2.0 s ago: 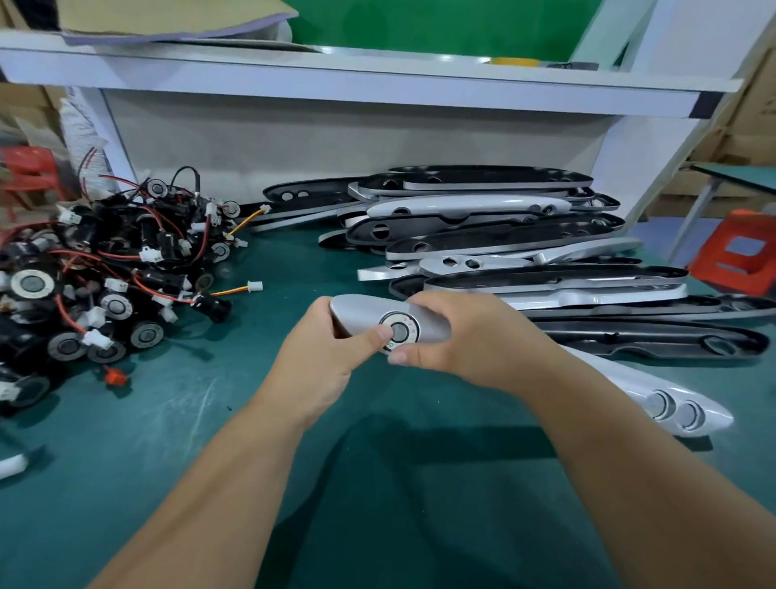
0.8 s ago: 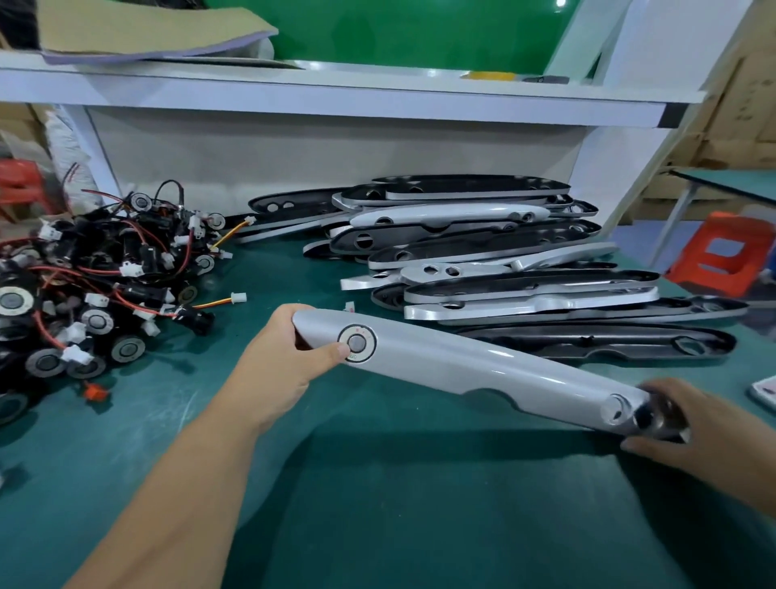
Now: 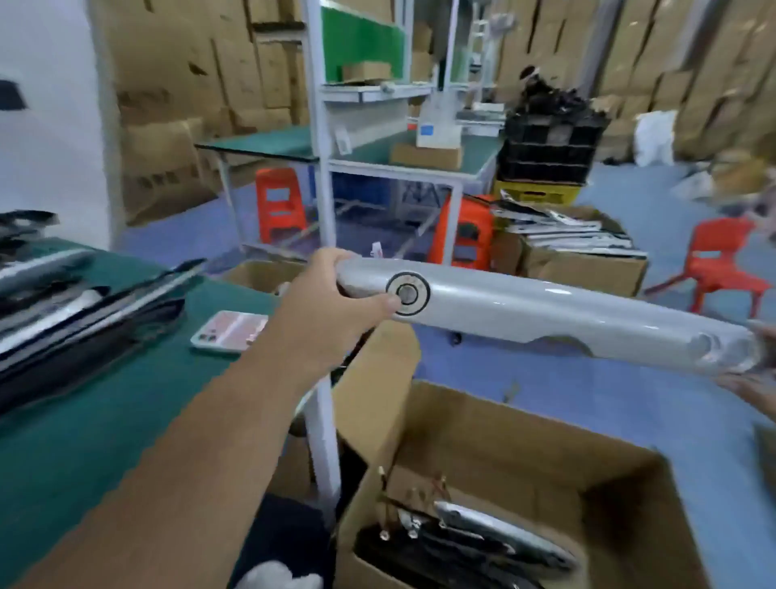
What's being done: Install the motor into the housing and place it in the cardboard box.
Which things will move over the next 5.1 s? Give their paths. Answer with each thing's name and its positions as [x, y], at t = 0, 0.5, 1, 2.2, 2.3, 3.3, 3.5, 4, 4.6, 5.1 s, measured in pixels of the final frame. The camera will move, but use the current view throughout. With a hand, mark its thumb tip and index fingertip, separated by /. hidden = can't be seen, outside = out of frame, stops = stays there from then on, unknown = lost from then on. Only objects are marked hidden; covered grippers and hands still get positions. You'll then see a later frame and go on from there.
long silver plastic housing: [552, 313] [590, 583] [496, 569] hidden hidden hidden hidden hidden hidden hidden
long silver plastic housing: [79, 359] hidden hidden outside outside outside outside outside outside outside
round black wired motor: [407, 294] [468, 523] hidden hidden hidden hidden hidden hidden hidden hidden
left hand: [402, 296]/[369, 264] [461, 522]/[446, 489] [423, 496]/[418, 464] outside outside unknown

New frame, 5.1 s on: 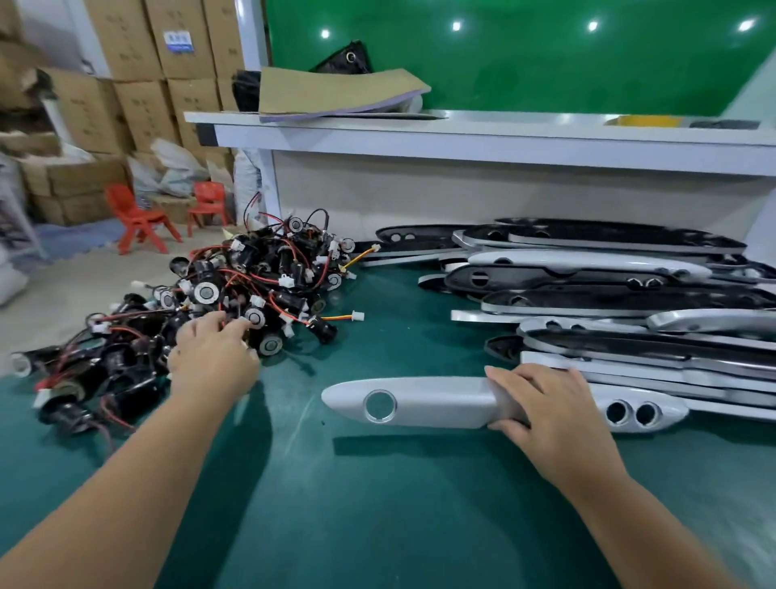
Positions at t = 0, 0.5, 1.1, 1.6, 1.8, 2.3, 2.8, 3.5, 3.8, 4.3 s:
long silver plastic housing: [503, 403] [556, 419] [622, 436] [626, 433] [626, 434] [611, 438] [616, 431] [595, 411] [579, 415] [581, 417]
round black wired motor: hidden [327, 369] [320, 362] [344, 373] [340, 365] [342, 318] [395, 326] [450, 357] [449, 369] [453, 373]
left hand: [248, 343]/[246, 320] [338, 366]/[332, 364] [345, 348]/[326, 331] [369, 372]/[359, 345] [372, 375]/[360, 344] [368, 314]/[342, 288] [410, 329]/[429, 304] [474, 368]/[465, 325] [447, 363]/[432, 316] [432, 352]/[435, 325]
right hand: [495, 432]/[494, 377] [534, 433]/[536, 374] [588, 439]/[594, 381] [580, 436]/[589, 380] [580, 437]/[589, 382] [562, 444]/[572, 384] [565, 436]/[579, 381] [567, 437]/[583, 372] [561, 448]/[566, 377] [447, 388]/[451, 349]

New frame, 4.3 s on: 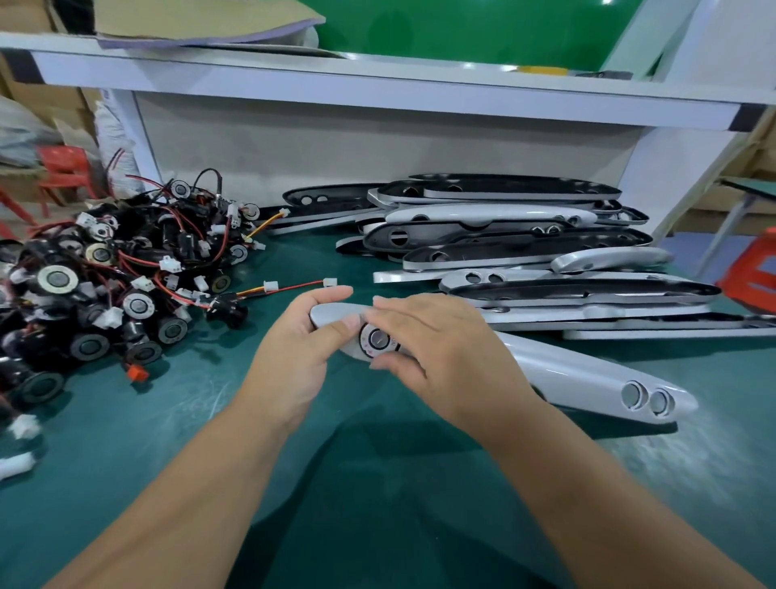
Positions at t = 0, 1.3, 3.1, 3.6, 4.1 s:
long silver plastic housing: [507, 362] [519, 371] hidden hidden outside
round black wired motor: [380, 338] [384, 347] hidden outside hidden
left hand: [354, 318]/[356, 288] [385, 338]/[358, 311] unknown
right hand: [374, 354]/[375, 312] [377, 359]/[398, 328] unknown

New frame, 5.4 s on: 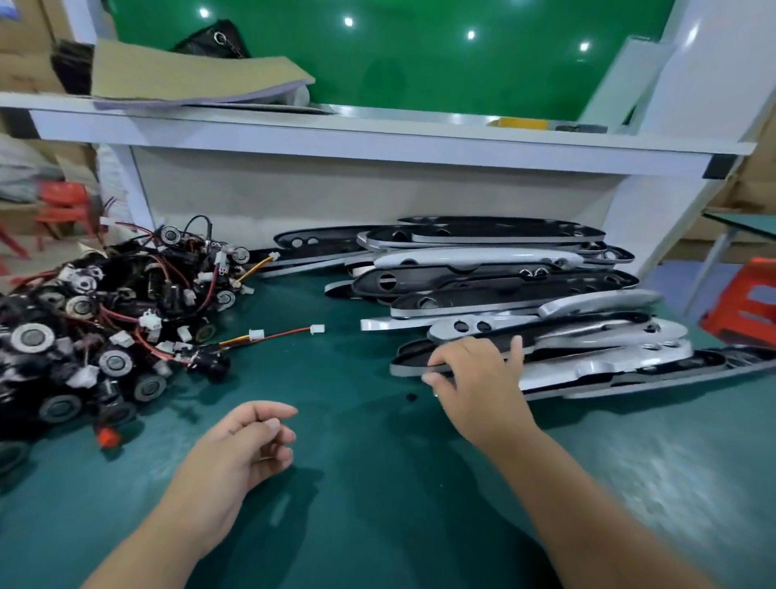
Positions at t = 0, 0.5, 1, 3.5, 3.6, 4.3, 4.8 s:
long silver plastic housing: [524, 342] [533, 373] [544, 413] hidden hidden [503, 428] [525, 421]
round black wired motor: hidden hidden hidden hidden hidden [331, 387] [374, 366]
left hand: [274, 422]/[294, 417] [279, 428]/[295, 417] [309, 434]/[322, 410] unknown

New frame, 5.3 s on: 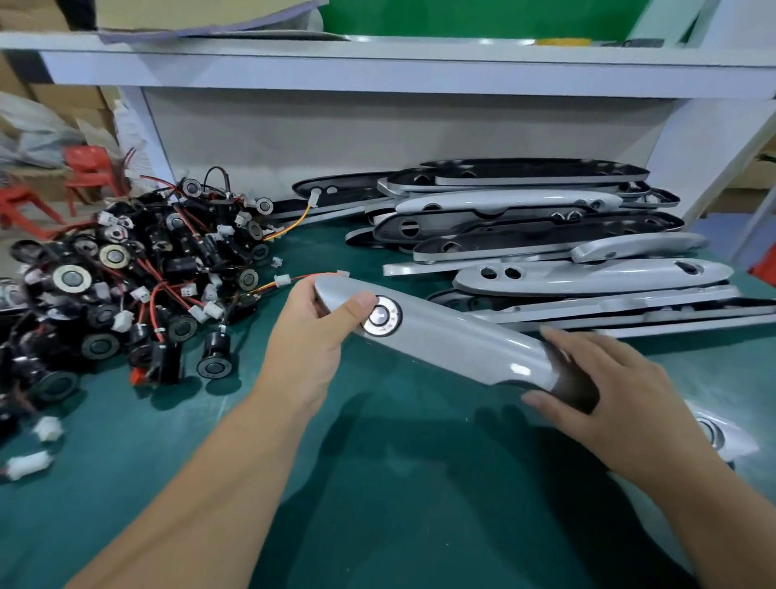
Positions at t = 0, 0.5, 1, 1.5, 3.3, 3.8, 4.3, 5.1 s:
long silver plastic housing: [527, 361] [533, 367] [541, 366] [557, 379] [520, 368] hidden hidden outside
round black wired motor: [380, 315] [395, 316] [409, 322] [413, 338] [361, 322] hidden hidden hidden
left hand: [377, 295]/[356, 280] [371, 290]/[365, 273] [394, 316]/[375, 282] [411, 335]/[385, 306] [370, 323]/[310, 220] unknown
right hand: [519, 391]/[536, 334] [392, 337]/[389, 286] [413, 343]/[385, 288] [387, 356]/[418, 327] [677, 488]/[686, 412] unknown

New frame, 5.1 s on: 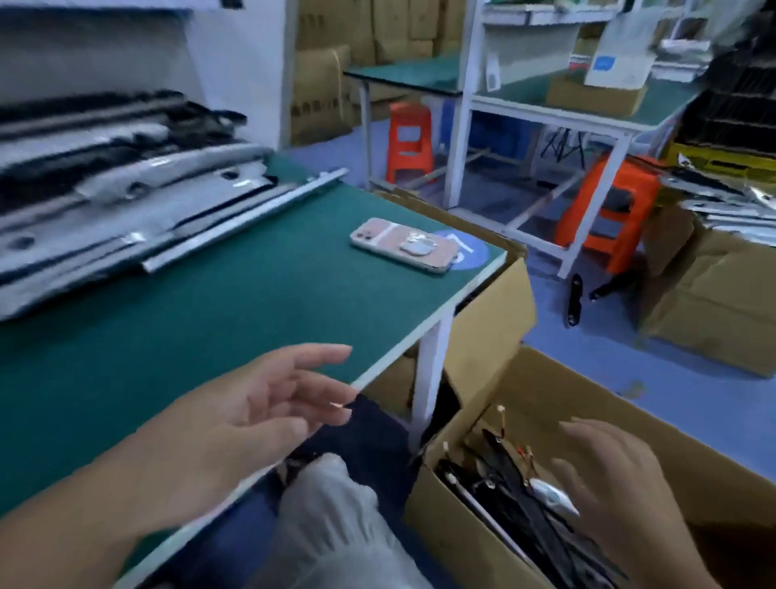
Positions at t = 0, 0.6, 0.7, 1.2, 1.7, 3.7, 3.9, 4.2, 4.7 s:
long silver plastic housing: [75, 241] [75, 241] [75, 241] [12, 260] outside outside outside outside outside
left hand: [306, 435]/[351, 357] outside outside outside outside unknown
right hand: [553, 470]/[554, 431] [195, 245]/[134, 198] [197, 240]/[142, 203] [124, 267]/[77, 249] [6, 306]/outside [36, 355]/[68, 285] [27, 353]/[59, 284] [22, 356]/[54, 284] outside

